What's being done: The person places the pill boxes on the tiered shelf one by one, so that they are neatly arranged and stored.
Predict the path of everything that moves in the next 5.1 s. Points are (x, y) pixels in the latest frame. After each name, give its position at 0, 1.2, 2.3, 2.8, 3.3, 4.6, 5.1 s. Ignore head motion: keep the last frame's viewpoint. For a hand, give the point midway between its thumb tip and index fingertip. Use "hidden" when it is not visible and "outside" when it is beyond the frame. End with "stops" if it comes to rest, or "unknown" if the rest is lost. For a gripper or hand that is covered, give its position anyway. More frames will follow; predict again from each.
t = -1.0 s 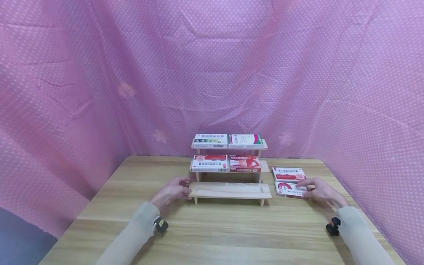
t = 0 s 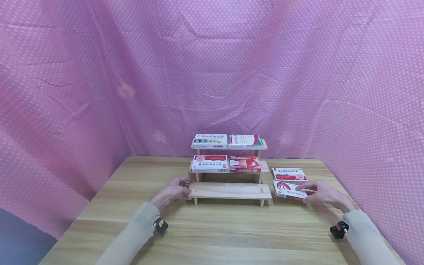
white pill box with maroon arcs: (291, 191) (263, 190) (240, 191) (228, 191) (215, 190) (208, 189) (208, 188)
right hand: (297, 196) (273, 195) (248, 194) (235, 193) (222, 191) (217, 189) (219, 189)

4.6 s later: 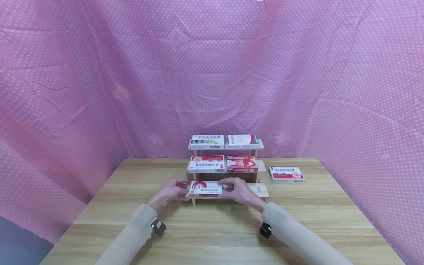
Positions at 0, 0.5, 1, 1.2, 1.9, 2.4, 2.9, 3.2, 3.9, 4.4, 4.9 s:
right hand: (214, 189) (216, 189) (223, 189) (229, 189) (253, 184) (270, 175) (279, 172) (281, 176) (285, 182) (287, 183) (289, 184)

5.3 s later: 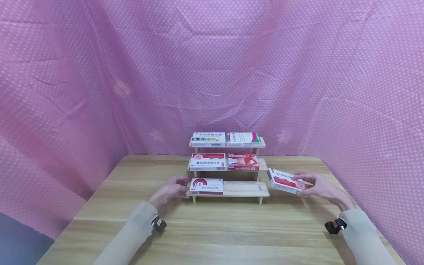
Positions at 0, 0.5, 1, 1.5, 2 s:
white pill box with red band: (287, 182) (279, 187) (265, 187) (254, 186) hidden
right hand: (293, 186) (286, 190) (272, 189) (260, 189) unknown

